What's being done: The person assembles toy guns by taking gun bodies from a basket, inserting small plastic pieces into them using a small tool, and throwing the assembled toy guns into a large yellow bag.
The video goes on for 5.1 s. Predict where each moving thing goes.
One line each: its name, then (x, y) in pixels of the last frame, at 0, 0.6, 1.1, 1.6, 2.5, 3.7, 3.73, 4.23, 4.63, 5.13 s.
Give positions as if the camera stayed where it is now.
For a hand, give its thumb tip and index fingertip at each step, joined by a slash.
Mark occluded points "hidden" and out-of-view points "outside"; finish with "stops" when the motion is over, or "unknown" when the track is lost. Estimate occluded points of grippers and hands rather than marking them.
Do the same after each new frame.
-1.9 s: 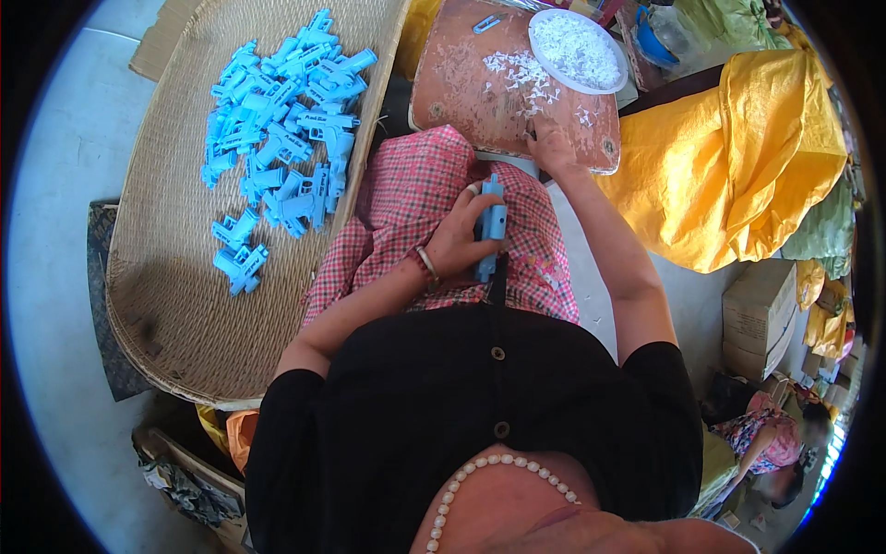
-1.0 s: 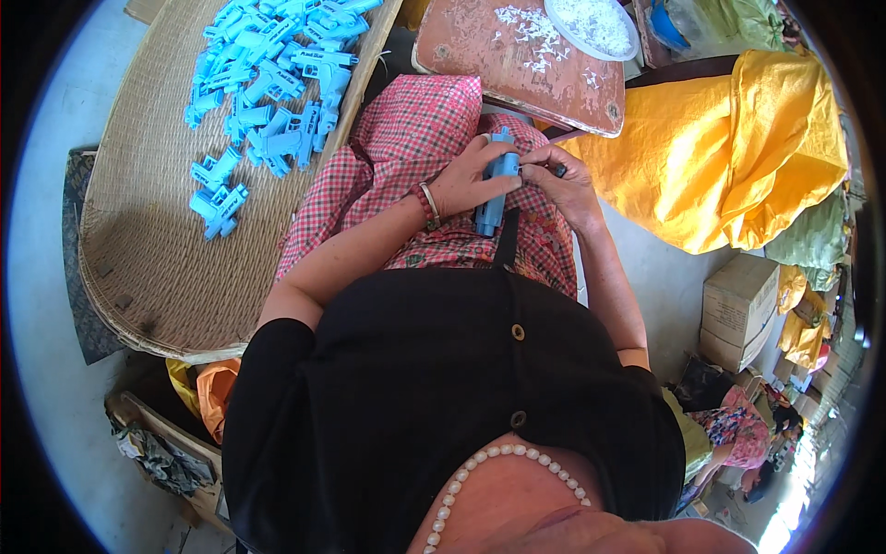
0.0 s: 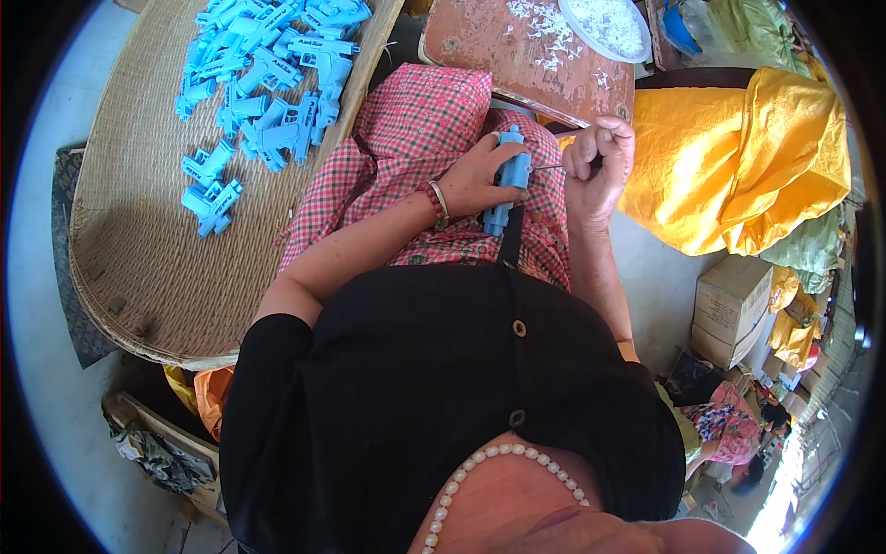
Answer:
small black-handled metal tool: (568, 165) (551, 159) (544, 157) (578, 185) (594, 90) (549, 61) (555, 68) (569, 187) (558, 183) (554, 175)
blue toy gun: (508, 177) (504, 174) (503, 176) (532, 179) hidden hidden hidden hidden hidden hidden
blue toy gun: (296, 129) (296, 129) (296, 129) (286, 131) (270, 135) (514, 155) (513, 154) (515, 174) (514, 170) (505, 166)
left hand: (523, 198)/(525, 149) (518, 194)/(516, 148) (519, 196)/(518, 145) (316, 110)/(321, 97) (299, 153)/(294, 125) (514, 191)/(521, 143) (514, 189)/(520, 140) (515, 203)/(522, 150) (521, 196)/(527, 151) (519, 189)/(523, 155)
right hand: (608, 134)/(604, 121) (576, 122)/(570, 120) (562, 124)/(555, 121) (560, 176)/(564, 149) (587, 87)/(586, 79) (531, 60)/(535, 54) (539, 67)/(542, 61) (544, 183)/(543, 177) (532, 176)/(533, 171) (531, 177)/(523, 169)

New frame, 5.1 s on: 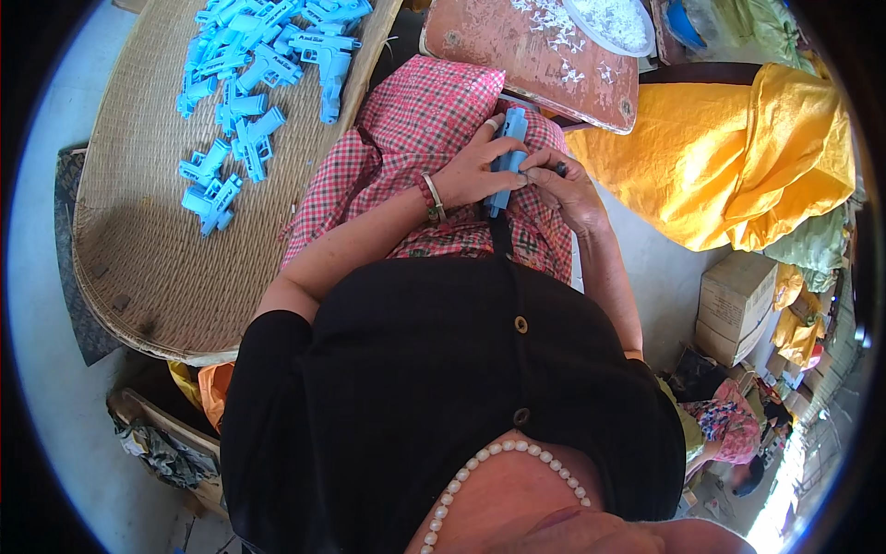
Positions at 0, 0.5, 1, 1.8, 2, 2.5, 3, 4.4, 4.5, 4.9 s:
small black-handled metal tool: (556, 169) (573, 167) (569, 161) (579, 182) (580, 152) (580, 106) (578, 71) (588, 152) (582, 176) (577, 180)
blue toy gun: (507, 161) (518, 163) (516, 161) (538, 158) (764, 221) hidden hidden hidden hidden hidden
blue toy gun: (271, 66) (271, 66) (271, 66) (287, 46) (292, 41) (301, 30) (504, 159) (517, 168) (519, 170) (523, 173)
small white plastic piece: hidden hidden hidden hidden hidden hidden hidden (549, 159) (544, 177) (541, 180)
left hand: (521, 183)/(525, 149) (531, 197)/(533, 148) (528, 194)/(526, 144) (353, 35)/(347, 22) (331, 42)/(296, 35) (312, 30)/(280, 18) (501, 193)/(514, 149) (523, 196)/(526, 148) (523, 198)/(530, 152) (530, 203)/(533, 158)
right hand: (534, 171)/(526, 164) (612, 134)/(605, 120) (594, 132)/(587, 122) (555, 176)/(567, 147) (759, 245)/(774, 251) (698, 125)/(699, 113) (572, 67)/(580, 64) (564, 158)/(562, 150) (558, 177)/(555, 169) (554, 177)/(552, 172)

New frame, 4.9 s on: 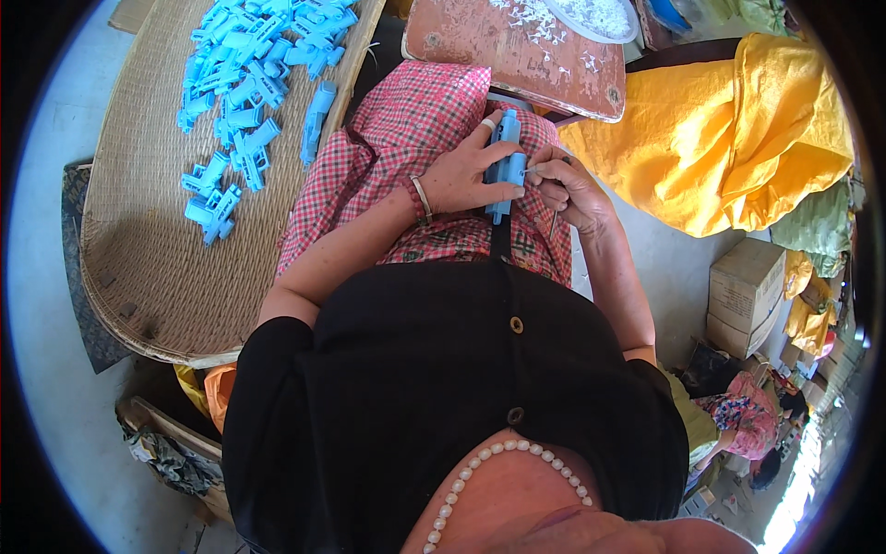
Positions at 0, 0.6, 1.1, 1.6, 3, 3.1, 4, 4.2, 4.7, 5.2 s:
small black-handled metal tool: (563, 169) (562, 168) (558, 163) (550, 158) hidden hidden (569, 166) (559, 216) (544, 208) (545, 204)
blue toy gun: (507, 166) (501, 162) (502, 156) (500, 147) hidden hidden hidden hidden hidden hidden
blue toy gun: (316, 122) (316, 122) (316, 122) (316, 122) (319, 108) (321, 108) (497, 172) (504, 178) (501, 172) (502, 169)
left hand: (517, 195)/(519, 151) (520, 195)/(522, 153) (519, 191)/(518, 146) (515, 188)/(517, 146) (314, 105)/(321, 113) (315, 104)/(323, 112) (493, 188)/(509, 150) (510, 198)/(521, 154) (515, 187)/(513, 141) (515, 179)/(519, 149)
right hand: (540, 167)/(538, 163) (534, 164)/(533, 151) (593, 128)/(584, 117) (583, 127)/(574, 121) (667, 88)/(665, 76) (632, 83)/(632, 73) (544, 161)/(544, 155) (545, 170)/(544, 164) (538, 157)/(537, 154) (538, 157)/(536, 154)

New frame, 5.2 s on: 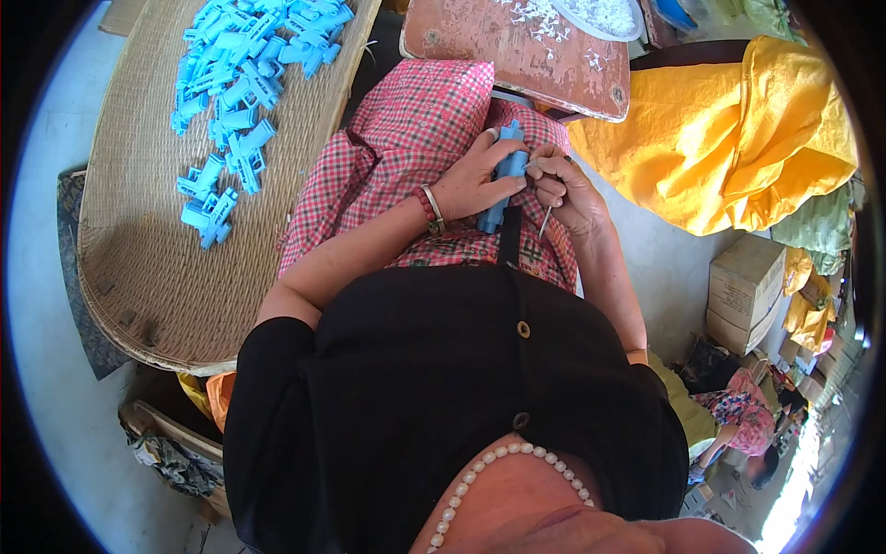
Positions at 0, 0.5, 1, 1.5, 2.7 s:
small black-handled metal tool: (548, 208) (556, 166) (563, 161) (540, 153) (743, 103)
left hand: (519, 182)/(523, 150) (517, 185)/(523, 145) (522, 193)/(519, 147) (518, 190)/(513, 142) (247, 140)/(238, 141)
right hand: (542, 160)/(540, 156) (540, 156)/(538, 146) (601, 125)/(598, 110) (560, 117)/(550, 114) (741, 116)/(741, 102)

